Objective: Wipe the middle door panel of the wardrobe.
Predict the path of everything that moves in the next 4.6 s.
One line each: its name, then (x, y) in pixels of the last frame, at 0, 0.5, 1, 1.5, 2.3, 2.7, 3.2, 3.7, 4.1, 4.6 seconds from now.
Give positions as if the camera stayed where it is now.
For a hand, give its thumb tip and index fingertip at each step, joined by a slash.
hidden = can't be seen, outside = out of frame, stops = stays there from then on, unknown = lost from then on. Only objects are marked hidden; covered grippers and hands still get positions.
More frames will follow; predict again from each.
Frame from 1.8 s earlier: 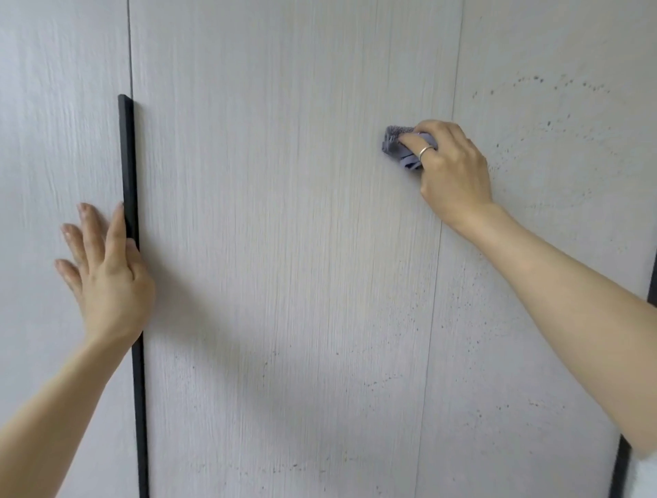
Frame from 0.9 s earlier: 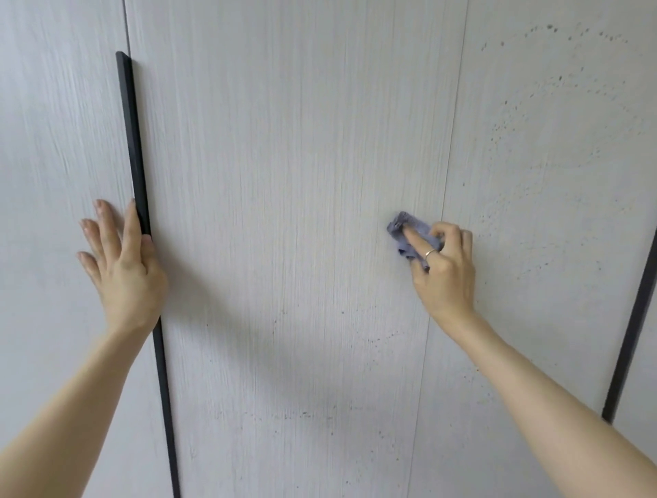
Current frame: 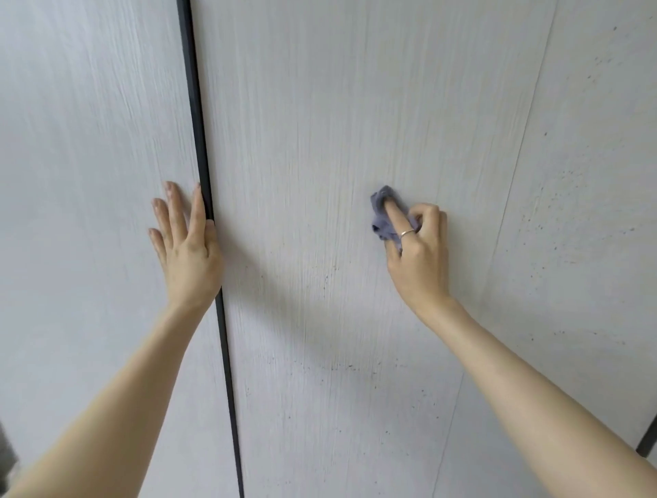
small purple cloth: (389, 217) (328, 194) (263, 225) (226, 199) (277, 367) (330, 351) (383, 373) (424, 368) (441, 332) (424, 343)
left hand: (201, 226)/(191, 183) (201, 232)/(192, 191) (203, 240)/(188, 199) (199, 250)/(187, 209) (203, 272)/(194, 235) (203, 275)/(195, 237) (206, 281)/(195, 243) (207, 282)/(195, 245) (213, 310)/(201, 273) (212, 321)/(203, 283)
right hand: (397, 240)/(391, 202) (337, 213)/(337, 177) (285, 235)/(269, 208) (254, 212)/(238, 182) (290, 360)/(281, 356) (348, 338)/(330, 335) (407, 360)/(386, 361) (450, 376)/(425, 356) (458, 344)/(443, 321) (433, 358)/(420, 333)

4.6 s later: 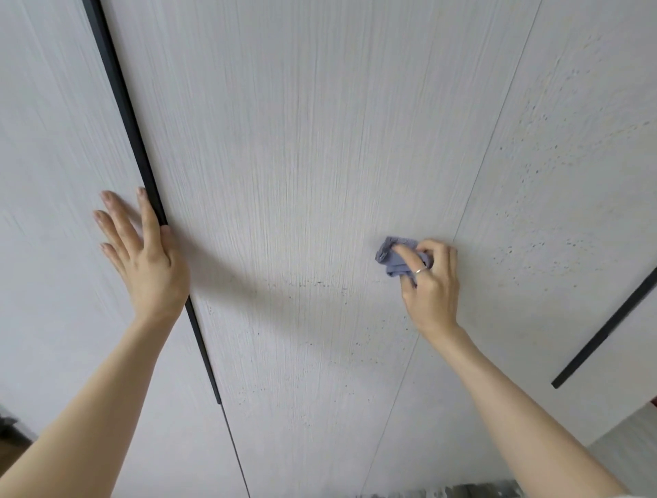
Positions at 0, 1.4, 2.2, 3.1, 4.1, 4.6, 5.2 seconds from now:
small purple cloth: (400, 258) (266, 289) (206, 334) (207, 339) (298, 338) (318, 341) (370, 345)
left hand: (159, 233)/(141, 188) (161, 236)/(141, 197) (163, 247)/(142, 210) (176, 288)/(153, 257) (189, 334)/(172, 305) (189, 337)/(172, 309) (187, 337)/(174, 311)
right hand: (409, 272)/(398, 247) (280, 283)/(262, 272) (218, 326)/(214, 321) (222, 329)/(225, 338) (311, 326)/(297, 324) (330, 329)/(316, 329) (384, 354)/(367, 336)

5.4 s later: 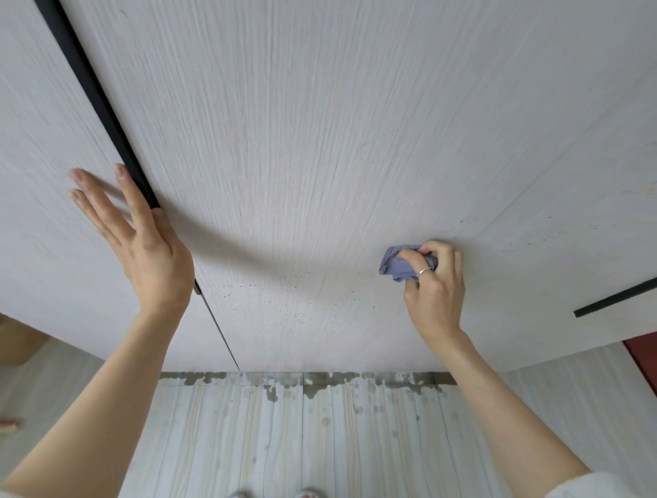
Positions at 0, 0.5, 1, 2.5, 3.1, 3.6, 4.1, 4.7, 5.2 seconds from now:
small purple cloth: (403, 263) (425, 284) (405, 291) (337, 312) (301, 306) (268, 312) (243, 306) (238, 301) (257, 327)
left hand: (144, 212)/(116, 166) (154, 224)/(126, 181) (167, 244)/(143, 211) (173, 255)/(151, 222) (172, 253)/(150, 224) (172, 251)/(154, 225) (180, 259)/(164, 232) (182, 277)/(174, 245) (197, 293)/(182, 271)
right hand: (423, 274)/(406, 252) (438, 300)/(425, 272) (406, 305)/(405, 285) (336, 319)/(335, 308) (299, 296)/(304, 292) (259, 308)/(268, 298) (237, 302)/(243, 295) (231, 300)/(234, 293) (254, 325)/(255, 319)

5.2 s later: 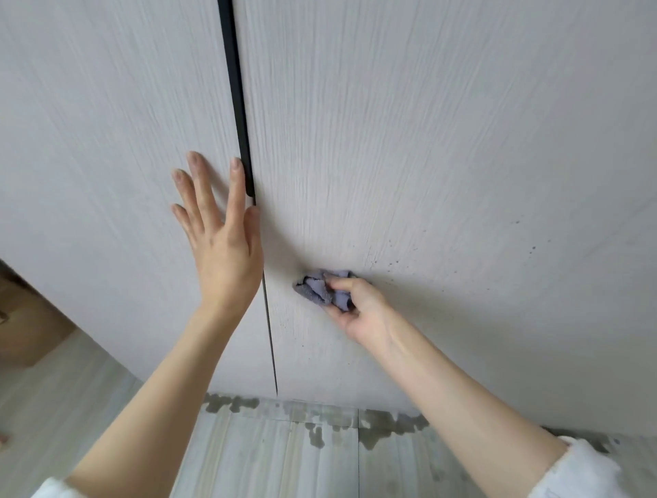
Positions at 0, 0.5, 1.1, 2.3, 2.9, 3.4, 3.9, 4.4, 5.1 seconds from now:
small purple cloth: (324, 289) (316, 237) (313, 253) (483, 251) (490, 298) (469, 316) (446, 304) (400, 307) (343, 303)
left hand: (243, 205)/(226, 159) (248, 216)/(236, 173) (245, 222)/(233, 179) (252, 221)/(238, 177) (253, 223)/(239, 181) (254, 239)/(244, 198) (256, 258)/(248, 224) (257, 264)/(250, 231) (256, 277)/(244, 246)
right hand: (320, 285)/(322, 275) (320, 253)/(315, 229) (337, 259)/(320, 238) (500, 258)/(485, 239) (514, 304)/(496, 284) (489, 327)/(469, 303) (455, 313)/(444, 293) (405, 314)/(396, 295) (362, 306)/(343, 286)

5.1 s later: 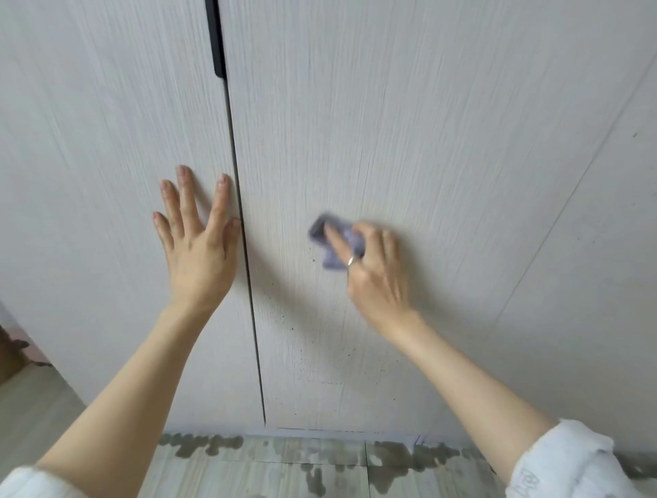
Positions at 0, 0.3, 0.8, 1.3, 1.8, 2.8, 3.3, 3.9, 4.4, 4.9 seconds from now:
small purple cloth: (335, 241) (292, 313) (261, 329) (270, 344) (301, 363) (395, 353) (421, 353) (441, 372) (442, 390) (403, 405)
left hand: (231, 219)/(216, 175) (231, 227)/(213, 185) (223, 245)/(210, 207) (228, 280)/(213, 246) (239, 298)/(210, 267) (252, 317)/(226, 289) (253, 318)/(231, 291) (251, 328)/(235, 299) (255, 332)/(239, 304) (253, 332)/(238, 304)
right hand: (358, 241)/(334, 221) (298, 303)/(293, 301) (271, 324)/(271, 324) (276, 329)/(275, 330) (308, 349)/(306, 352) (415, 342)/(392, 339) (439, 356)/(423, 344) (462, 385)/(444, 367) (449, 408)/(442, 385) (423, 413)/(407, 405)

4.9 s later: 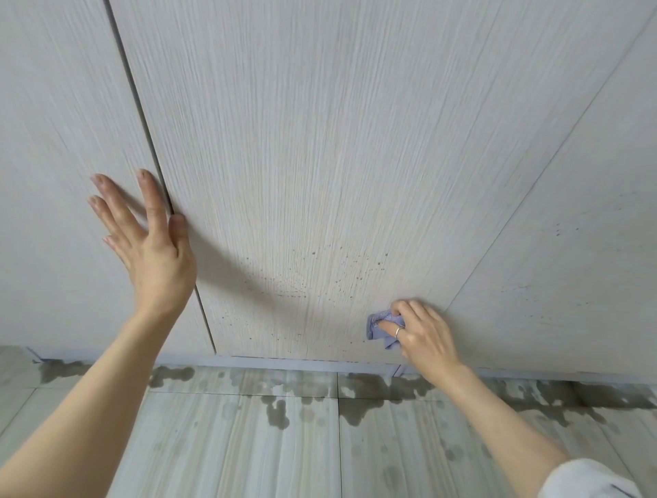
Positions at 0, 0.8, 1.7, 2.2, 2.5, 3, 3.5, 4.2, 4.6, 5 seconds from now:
small purple cloth: (384, 328) (357, 230) (278, 264) (249, 267) (221, 304) (193, 290) (198, 321) (264, 347) (313, 361) (311, 338)
left hand: (172, 215)/(142, 165) (176, 216)/(146, 169) (175, 222)/(142, 176) (175, 237)/(138, 192) (177, 241)/(146, 198) (173, 245)/(148, 205) (170, 261)/(131, 224) (179, 267)/(136, 238) (197, 270)/(142, 245) (195, 270)/(142, 249)
right hand: (408, 336)/(388, 326) (378, 227)/(357, 205) (288, 257)/(277, 247) (260, 263)/(248, 249) (232, 298)/(227, 294) (202, 287)/(203, 279) (207, 312)/(205, 309) (271, 348)/(273, 351) (322, 359)/(323, 363) (329, 332)/(311, 330)

